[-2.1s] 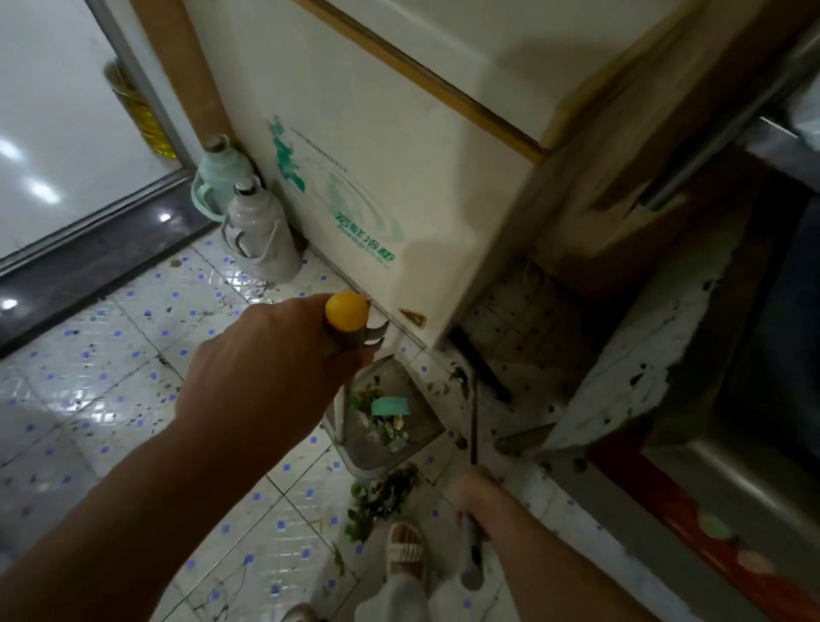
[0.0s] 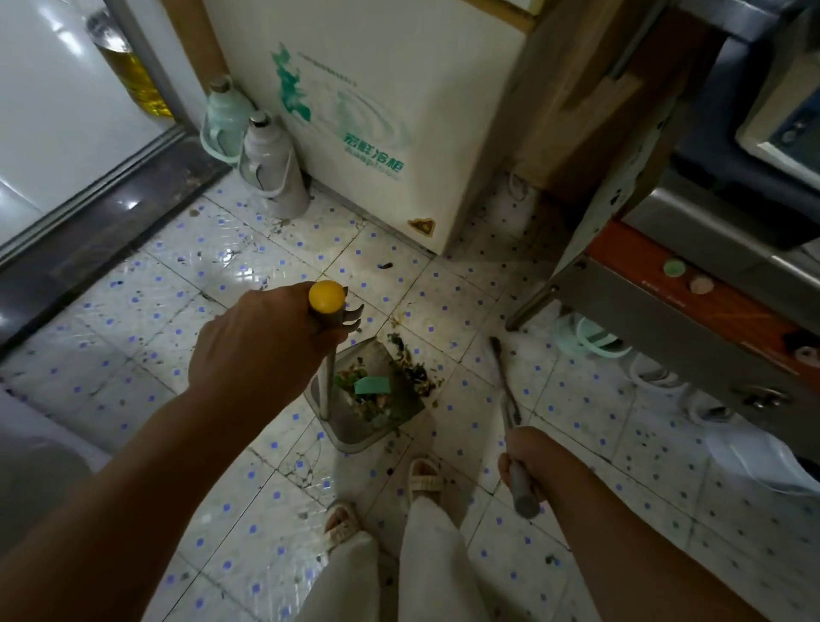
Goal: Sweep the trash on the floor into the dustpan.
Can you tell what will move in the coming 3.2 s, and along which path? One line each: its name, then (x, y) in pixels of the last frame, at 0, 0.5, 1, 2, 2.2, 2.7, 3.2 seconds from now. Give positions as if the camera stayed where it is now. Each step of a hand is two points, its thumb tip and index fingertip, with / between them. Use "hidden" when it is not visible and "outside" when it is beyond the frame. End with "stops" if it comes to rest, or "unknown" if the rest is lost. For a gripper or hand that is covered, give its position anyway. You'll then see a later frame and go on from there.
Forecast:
long-handled dustpan with yellow knob: (359, 395) (300, 397) (307, 310) (414, 222) (447, 274) (533, 426) (552, 367)
gray broom: (509, 404) (400, 399) (404, 297) (428, 254) (445, 290) (500, 369) (523, 288)
left hand: (342, 313)/(324, 298) (290, 311)/(274, 299) (275, 234)/(256, 221) (379, 189)/(367, 194) (410, 240)/(400, 244) (485, 383)/(457, 382) (502, 341)/(493, 352)
right hand: (506, 442)/(504, 447) (403, 442)/(398, 461) (415, 332)/(420, 337) (461, 293)/(466, 291) (484, 332)/(488, 334) (534, 378)/(560, 384) (549, 314)/(549, 310)

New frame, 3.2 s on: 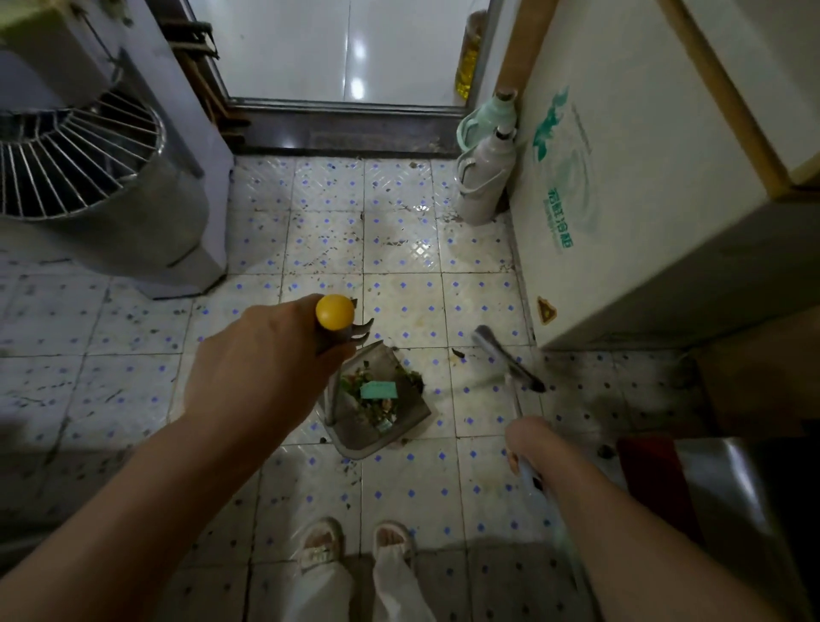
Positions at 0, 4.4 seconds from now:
long-handled dustpan with yellow knob: (369, 401) outside
gray broom: (515, 398) (332, 555)
left hand: (354, 334)/(337, 331) outside
right hand: (509, 441)/(519, 442) (380, 620)/(388, 612)

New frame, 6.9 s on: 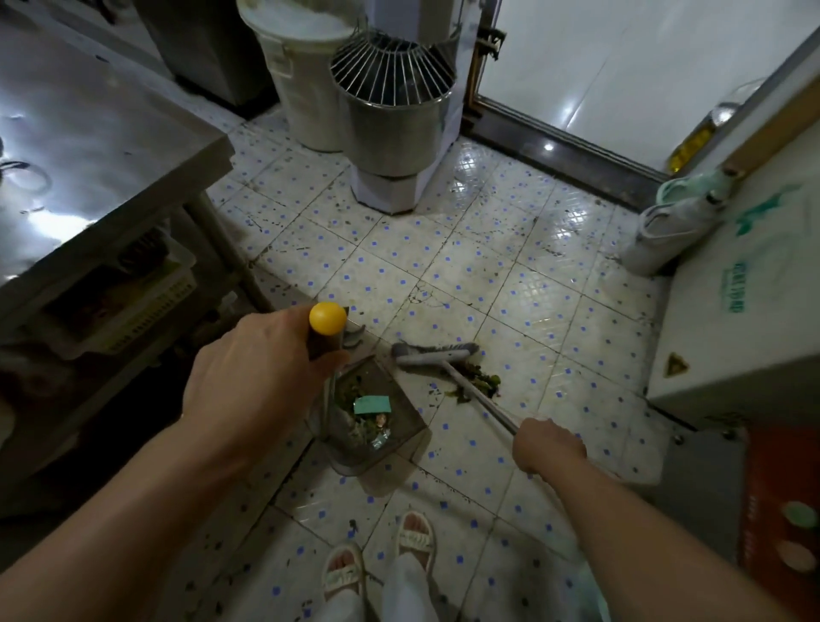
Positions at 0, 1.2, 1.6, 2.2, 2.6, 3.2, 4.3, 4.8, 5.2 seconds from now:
long-handled dustpan with yellow knob: (363, 414) (479, 334) (451, 373) (444, 367) (452, 358) (423, 382) (384, 410) (408, 398) (421, 403)
gray broom: (474, 391) (539, 350) (549, 368) (568, 401) (503, 427) (523, 426) (447, 473) (516, 456) (525, 460)
pile of green vegetable scraps: (474, 382) (474, 382) (482, 373) (507, 344) (491, 334) (452, 362) (404, 403) (424, 390) (438, 397)
left hand: (348, 339)/(326, 330) (465, 290)/(451, 285) (447, 314)/(431, 306) (446, 297)/(431, 293) (466, 284)/(449, 277) (423, 314)/(406, 307) (394, 335)/(381, 330) (413, 326)/(399, 321) (427, 329)/(413, 325)
right hand: (535, 444)/(531, 440) (558, 403)/(557, 407) unknown

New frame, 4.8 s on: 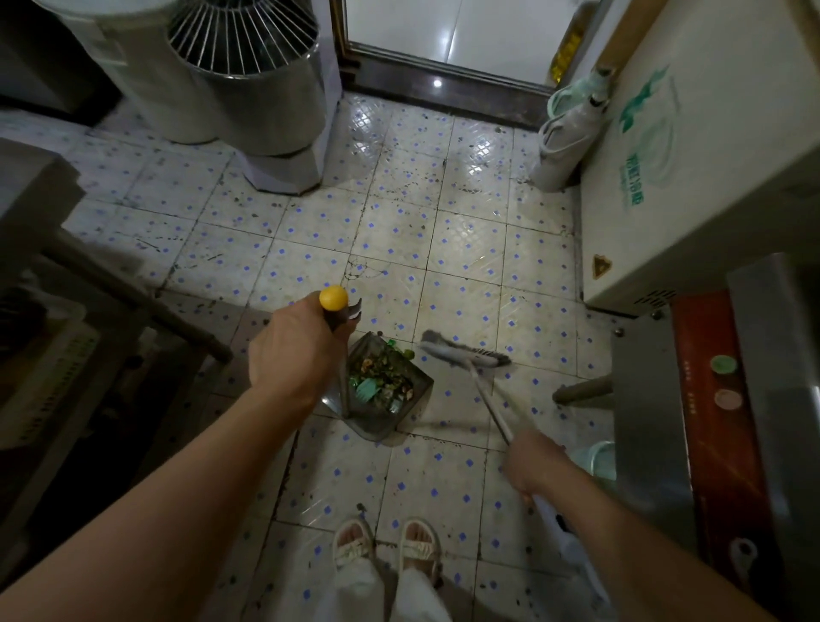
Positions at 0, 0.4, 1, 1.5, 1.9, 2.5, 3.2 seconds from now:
long-handled dustpan with yellow knob: (372, 386) (386, 387) (376, 410) (374, 410) (369, 423) (369, 419) (400, 443)
gray broom: (489, 400) (498, 401) (512, 403) (456, 444) (467, 432) (443, 367) (521, 415)
pile of green vegetable scraps: (384, 375) (400, 377) (390, 399) (386, 399) (384, 420) (379, 409) (418, 432)
left hand: (353, 313)/(338, 313) (369, 312)/(354, 312) (341, 352)/(321, 349) (348, 343)/(329, 343) (337, 359)/(318, 361) (321, 356)/(308, 366) (351, 385)/(335, 393)

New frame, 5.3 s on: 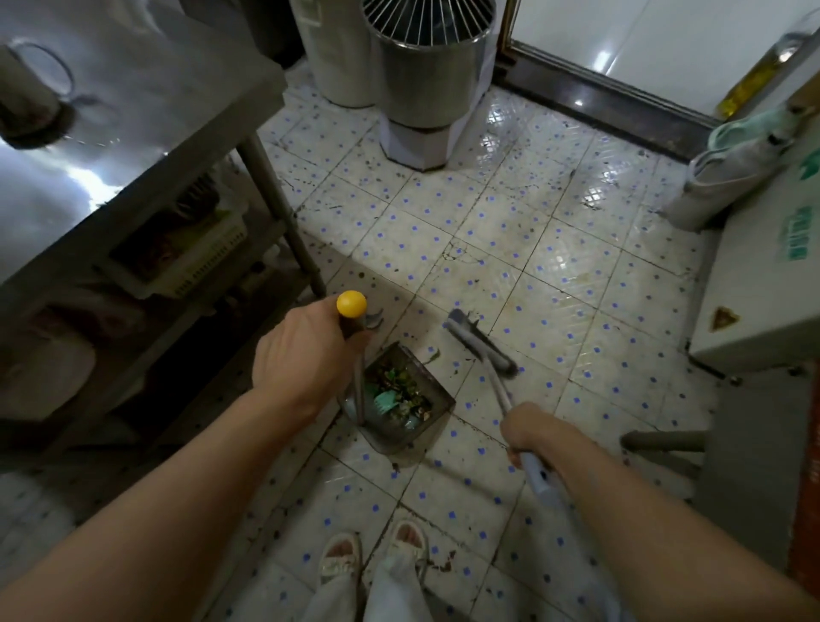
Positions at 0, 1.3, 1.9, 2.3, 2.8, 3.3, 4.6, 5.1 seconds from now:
long-handled dustpan with yellow knob: (389, 399) (208, 599) outside outside outside outside outside outside
gray broom: (496, 382) outside outside outside outside outside outside outside
pile of green vegetable scraps: (402, 390) (207, 591) outside outside outside outside outside outside
left hand: (370, 326)/(353, 318) (153, 557)/(143, 526) (160, 599)/(148, 581) (182, 617)/(170, 611) (207, 619)/(195, 604) outside/(219, 610) outside outside
right hand: (515, 426)/(517, 432) outside outside outside outside outside outside outside

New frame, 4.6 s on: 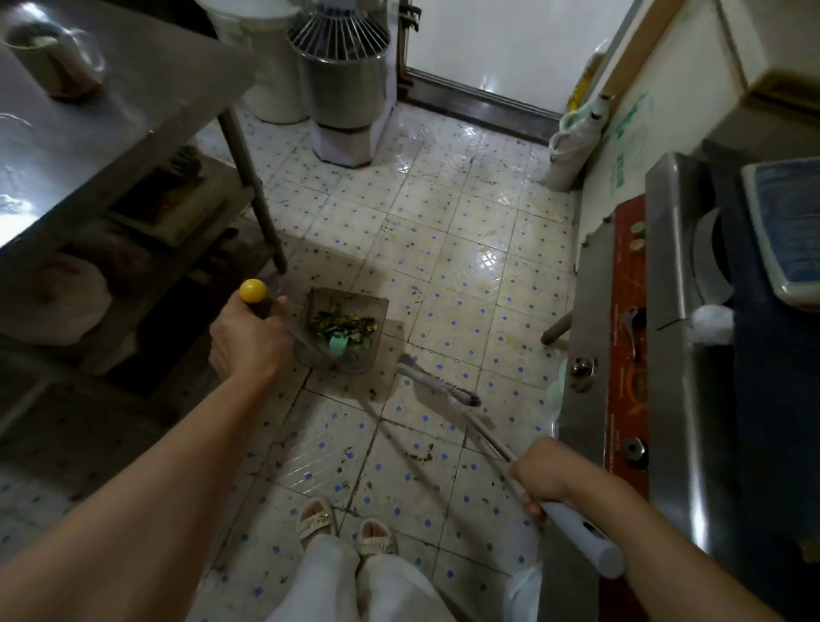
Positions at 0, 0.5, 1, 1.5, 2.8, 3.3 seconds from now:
long-handled dustpan with yellow knob: (338, 331) (273, 385) (119, 510) outside outside outside
gray broom: (479, 430) (423, 391) (292, 441) (72, 599) outside outside
pile of green vegetable scraps: (343, 327) (280, 378) (133, 500) outside outside outside
left hand: (278, 293)/(266, 301) (196, 364)/(178, 369) (7, 492)/outside outside outside outside
right hand: (515, 465)/(516, 473) (449, 415)/(443, 428) (341, 443)/(336, 462) (124, 589)/(123, 607) outside outside

